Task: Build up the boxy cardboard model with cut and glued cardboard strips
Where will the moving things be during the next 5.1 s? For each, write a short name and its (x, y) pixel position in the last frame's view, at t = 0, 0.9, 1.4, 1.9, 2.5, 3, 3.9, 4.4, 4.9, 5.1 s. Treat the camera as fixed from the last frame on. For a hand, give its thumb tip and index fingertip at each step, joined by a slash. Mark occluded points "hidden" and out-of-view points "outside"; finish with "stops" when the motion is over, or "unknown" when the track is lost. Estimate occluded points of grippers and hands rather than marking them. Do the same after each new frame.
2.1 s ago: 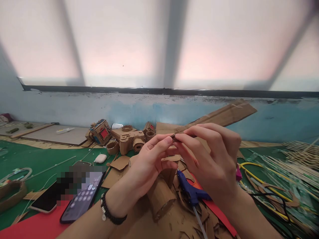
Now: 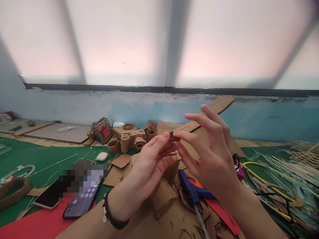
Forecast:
long cardboard strip: (203, 118) (214, 117) (225, 132) (226, 135) (226, 126) (229, 129) (223, 127) (204, 130) (194, 120) (203, 129)
left hand: (171, 132)/(171, 138) (174, 132)/(172, 136) (173, 132)/(173, 134) (174, 132)/(174, 136) (173, 135)/(174, 138) (173, 134)/(173, 138) (172, 133)/(173, 139) (170, 131)/(168, 137) (163, 123)/(159, 127) (167, 124)/(165, 125)
right hand: (179, 138)/(175, 136) (177, 138)/(174, 139) (177, 139)/(173, 141) (176, 139)/(172, 140) (180, 140)/(176, 141) (183, 139)/(177, 142) (180, 139)/(178, 141) (179, 140)/(175, 140) (215, 165)/(207, 159) (209, 197)/(191, 181)

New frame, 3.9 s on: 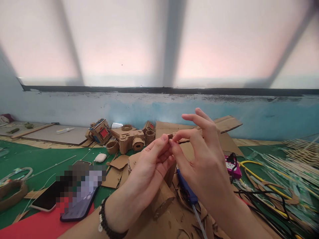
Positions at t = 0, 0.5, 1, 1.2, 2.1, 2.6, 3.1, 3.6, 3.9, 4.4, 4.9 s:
long cardboard strip: (217, 127) (199, 130) (189, 120) (197, 129) (183, 112) (188, 121) (211, 148) (204, 146) (203, 147) (201, 146) (201, 145)
blue hot glue gun: (186, 189) (186, 189) (186, 189) (186, 189) (194, 183) hidden hidden hidden (235, 175) stops
left hand: (168, 133)/(169, 139) (165, 131)/(165, 137) (159, 123)/(156, 127) (162, 124)/(161, 125) (151, 120)/(150, 123) (163, 132)/(161, 131) (188, 149)/(183, 153) (198, 157)/(201, 158) (201, 168)/(203, 157) (199, 167)/(203, 154) (199, 168)/(206, 158)
right hand: (176, 138)/(174, 141) (175, 140)/(171, 140) (212, 164)/(204, 158) (207, 197)/(189, 181) unknown

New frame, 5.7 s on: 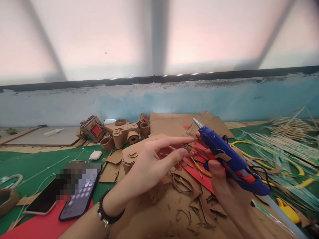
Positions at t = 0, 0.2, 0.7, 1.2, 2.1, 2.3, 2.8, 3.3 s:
long cardboard strip: (194, 131) (194, 131) (197, 122) (178, 113) (173, 109) stops
blue hot glue gun: (226, 157) (227, 158) (225, 159) (217, 160) (213, 162) stops
left hand: (189, 149)/(196, 139) (186, 146)/(193, 138) (186, 152)/(190, 143) (167, 127)/(169, 122) (170, 129)/(169, 123) stops
right hand: (209, 157)/(208, 151) (212, 158)/(211, 151) (207, 159)/(204, 152) (202, 164)/(194, 162) (191, 161)/(199, 181) (194, 159)/(202, 183) (192, 160)/(202, 182) (191, 161)/(205, 187)

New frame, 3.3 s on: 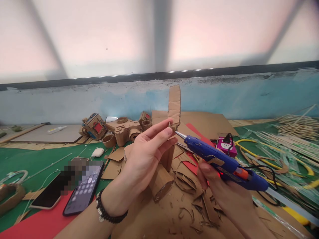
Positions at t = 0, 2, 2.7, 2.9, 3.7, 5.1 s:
long cardboard strip: (174, 106) (165, 95) (178, 99) (179, 101) (192, 91) (190, 92)
blue hot glue gun: (219, 161) hidden (178, 158) stops
left hand: (175, 127)/(173, 121) (168, 118)/(164, 113) (164, 116)/(170, 113) (168, 116)/(175, 112) (166, 117)/(176, 113) (163, 123)/(171, 115)

